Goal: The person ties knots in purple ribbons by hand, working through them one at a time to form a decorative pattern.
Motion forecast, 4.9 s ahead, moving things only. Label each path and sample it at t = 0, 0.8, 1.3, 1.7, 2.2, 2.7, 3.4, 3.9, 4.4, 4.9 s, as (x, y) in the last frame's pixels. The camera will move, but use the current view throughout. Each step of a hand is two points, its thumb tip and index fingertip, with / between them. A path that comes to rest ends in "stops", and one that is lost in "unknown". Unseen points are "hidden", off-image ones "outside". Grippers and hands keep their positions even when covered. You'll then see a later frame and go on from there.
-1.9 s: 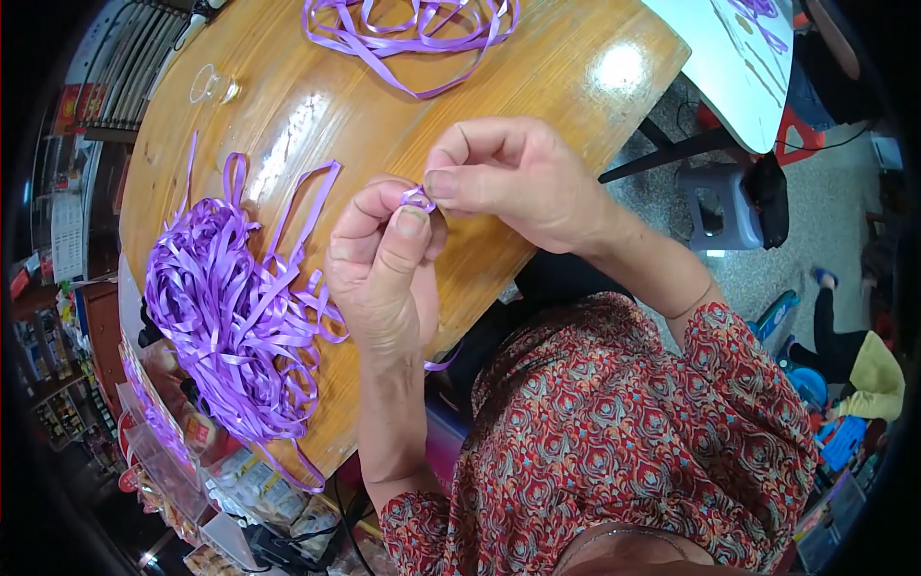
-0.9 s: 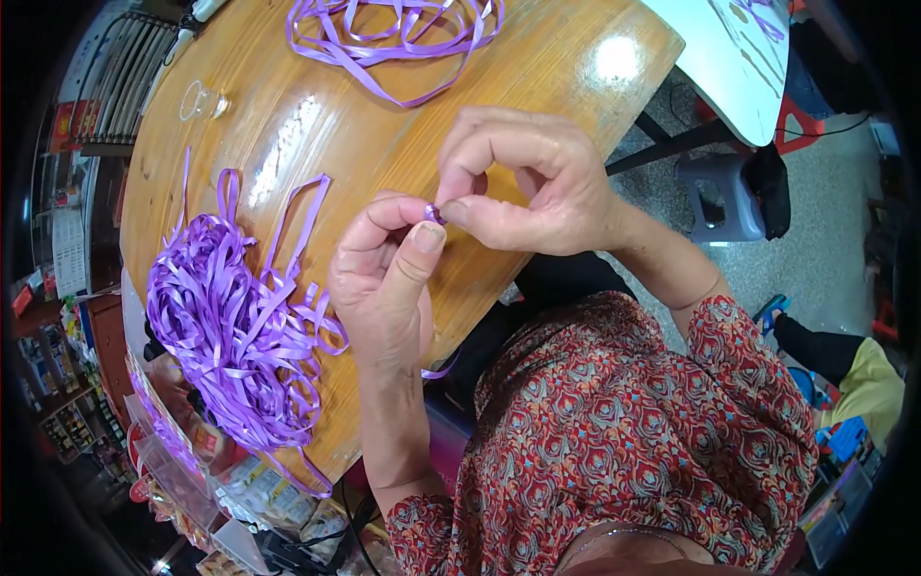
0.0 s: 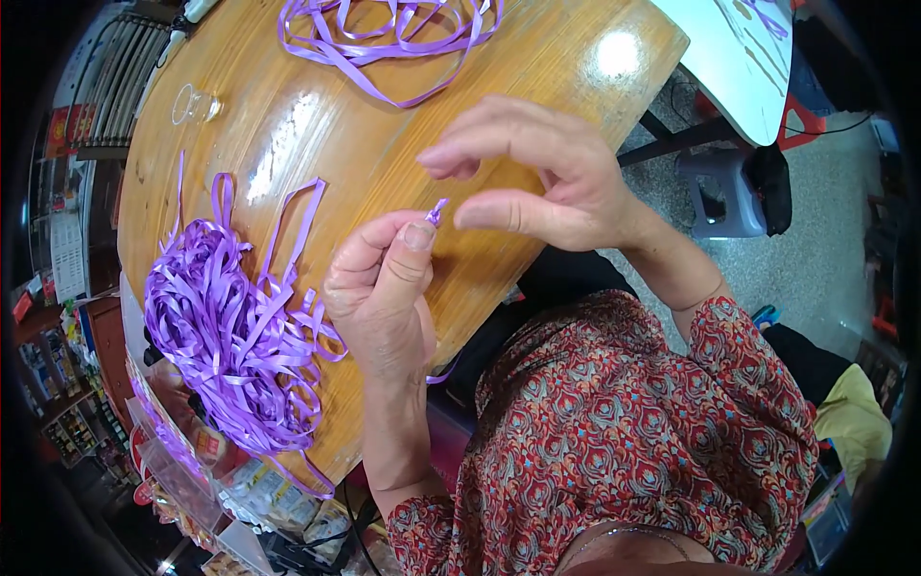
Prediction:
knotted purple ribbon strand: (436, 213) (459, 228) (445, 224) (471, 216) (439, 150) (363, 188) (294, 363) (255, 268) (276, 176) (291, 164)
left hand: (404, 222)/(415, 210) (431, 237)/(431, 231) (414, 233)/(412, 230) (453, 227)/(453, 219) (389, 231)/(386, 215) (317, 265)/(345, 251) (127, 371)/(127, 348) (144, 347)/(135, 358) (239, 230)/(231, 232) (258, 224)/(282, 214)
right hand: (463, 214)/(442, 173) (489, 218)/(488, 212) (463, 240)/(441, 197) (487, 219)/(483, 197) (647, 1)/outside (492, 46)/(480, 6) (412, 336)/(402, 335) (390, 80)/(379, 95) (308, 110)/(288, 113) (323, 113)/(300, 113)

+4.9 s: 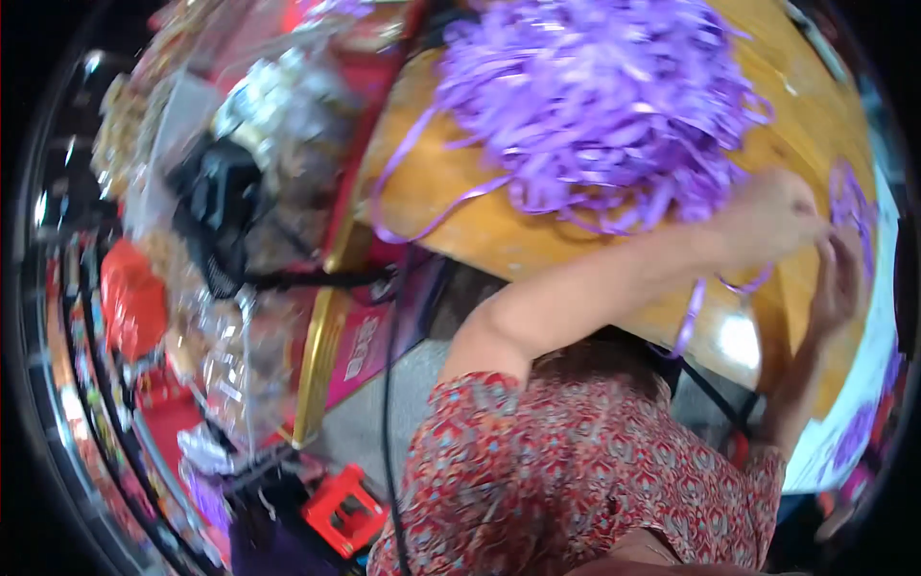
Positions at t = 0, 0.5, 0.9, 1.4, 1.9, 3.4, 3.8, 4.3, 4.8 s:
knotted purple ribbon strand: (823, 238) (812, 228) (805, 211) (804, 220) (802, 213) (801, 192) (798, 207) (797, 232) (807, 220)
left hand: (822, 234)/(805, 230) (811, 211)/(814, 191) (796, 200)/(794, 201) (798, 204)/(797, 206) (790, 203)/(790, 201) (788, 201)/(791, 190) (791, 201)/(793, 197) (796, 221)/(792, 215) (793, 213)/(793, 204)
right hand: (831, 249)/(835, 235) (823, 228)/(831, 210) (824, 225)/(833, 209) (808, 234)/(823, 215) (816, 230)/(822, 226) (800, 221)/(812, 202) (797, 230)/(803, 208) (809, 243)/(818, 226) (820, 250)/(830, 247)

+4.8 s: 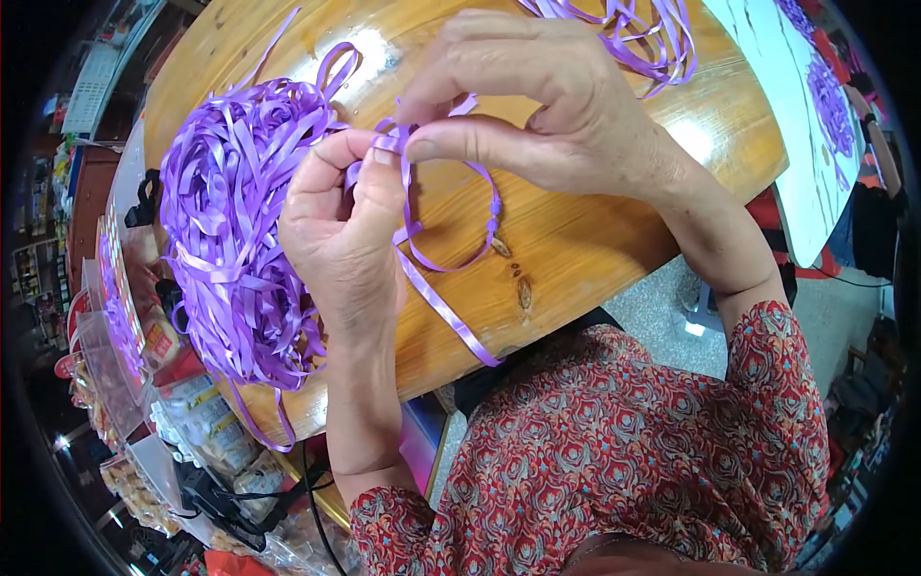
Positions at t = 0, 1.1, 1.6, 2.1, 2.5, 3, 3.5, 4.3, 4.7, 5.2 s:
knotted purple ribbon strand: (391, 144) (392, 141) (395, 140) (408, 142) (394, 141) (398, 150) (389, 160) (414, 146) (410, 137) (407, 142)
left hand: (389, 150)/(382, 141) (375, 160)/(387, 137) (384, 144)/(383, 122) (383, 156)/(396, 136) (380, 162)/(385, 136) (391, 168)/(392, 157) (382, 174)/(388, 158) (398, 175)/(396, 149) (383, 158)/(391, 127) (369, 164)/(386, 133)
right hand: (436, 146)/(444, 116) (415, 140)/(413, 141) (427, 141)/(407, 122) (431, 136)/(410, 109) (424, 147)/(403, 112) (421, 138)/(401, 123) (426, 161)/(411, 139) (425, 127)/(419, 125) (422, 122)/(412, 120) (430, 147)/(380, 95)

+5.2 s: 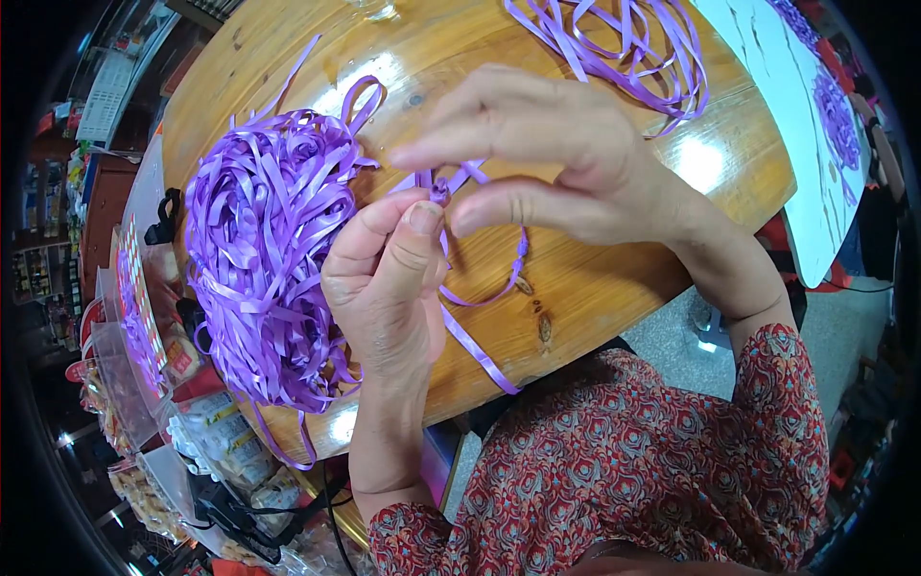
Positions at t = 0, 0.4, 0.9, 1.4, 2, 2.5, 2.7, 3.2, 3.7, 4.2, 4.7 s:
knotted purple ribbon strand: (439, 192) (443, 198) (422, 191) (423, 189) (371, 239) (450, 213) (452, 176) (452, 193) (480, 199) (525, 211) (530, 199)
left hand: (403, 213)/(418, 181) (422, 216)/(424, 199) (389, 210)/(392, 198) (395, 203)/(398, 193) (118, 377)/(127, 376) (149, 367)/(158, 362) (150, 368)/(160, 368) (388, 249)/(354, 220) (500, 211)/(486, 172) (470, 249)/(470, 232) (285, 344)/(276, 335)
right hand: (463, 203)/(417, 154) (468, 205)/(461, 176) (468, 182)/(425, 132) (462, 191)/(451, 160) (484, 173)/(455, 175) (631, 93)/(609, 86) (649, 90)/(631, 81) (516, 190)/(490, 162) (520, 198)/(516, 176) (603, 186)/(600, 172) (767, 109)/(763, 100)

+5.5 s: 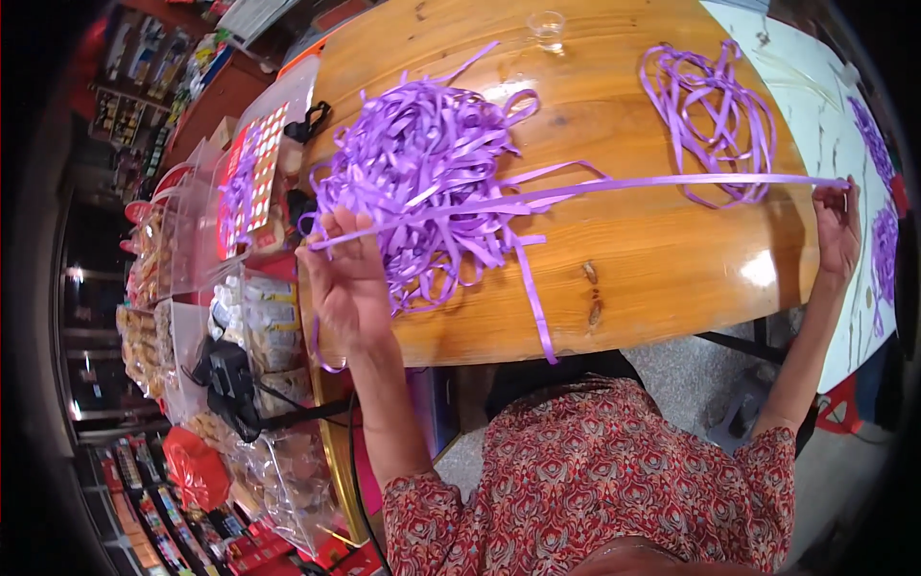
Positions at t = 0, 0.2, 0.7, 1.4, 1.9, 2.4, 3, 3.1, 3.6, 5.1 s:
knotted purple ribbon strand: (576, 189) (577, 214) (592, 246) (574, 199) (580, 199) (582, 204) (585, 216) (581, 219) (569, 223) (573, 204)
left hand: (297, 255)/(313, 236) (283, 244)/(302, 236) (461, 195)/(493, 193) (562, 216)/(560, 195) (570, 219)/(565, 194) (583, 221)/(569, 190) (588, 232)/(582, 202) (588, 234)/(583, 204) (579, 233)/(569, 210) (561, 216)/(556, 199)
right hand: (853, 192)/(846, 174) (855, 181)/(845, 162) (683, 159)/(662, 133) (600, 209)/(591, 189) (604, 207)/(594, 182) (601, 204)/(583, 165) (605, 206)/(585, 166) (599, 209)/(581, 169) (591, 225)/(579, 188) (594, 217)/(586, 192)

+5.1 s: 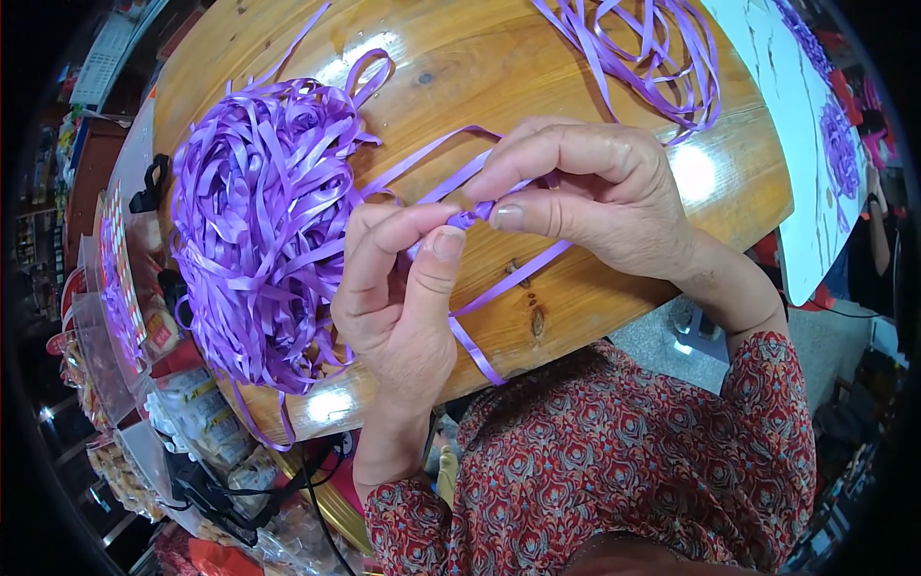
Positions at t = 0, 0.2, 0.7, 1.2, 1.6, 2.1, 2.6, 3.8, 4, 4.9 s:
knotted purple ribbon strand: (469, 216) (469, 219) (473, 225) (480, 234) (488, 242) (487, 232) (484, 249) (485, 266) (490, 248) (485, 131)
left hand: (455, 234)/(441, 211) (457, 236)/(443, 216) (461, 241)/(452, 223) (472, 245)/(459, 231) (477, 250)/(462, 240) (475, 252)/(459, 237) (481, 264)/(458, 240) (490, 275)/(468, 266) (488, 269)/(470, 255) (391, 196)/(390, 171)
right hand: (507, 228)/(485, 197) (507, 232)/(486, 200) (506, 232)/(496, 207) (504, 242)/(495, 214) (510, 253)/(499, 224) (512, 240)/(492, 205) (517, 258)/(504, 231) (524, 273)/(506, 260) (523, 258)/(491, 212) (570, 124)/(549, 94)

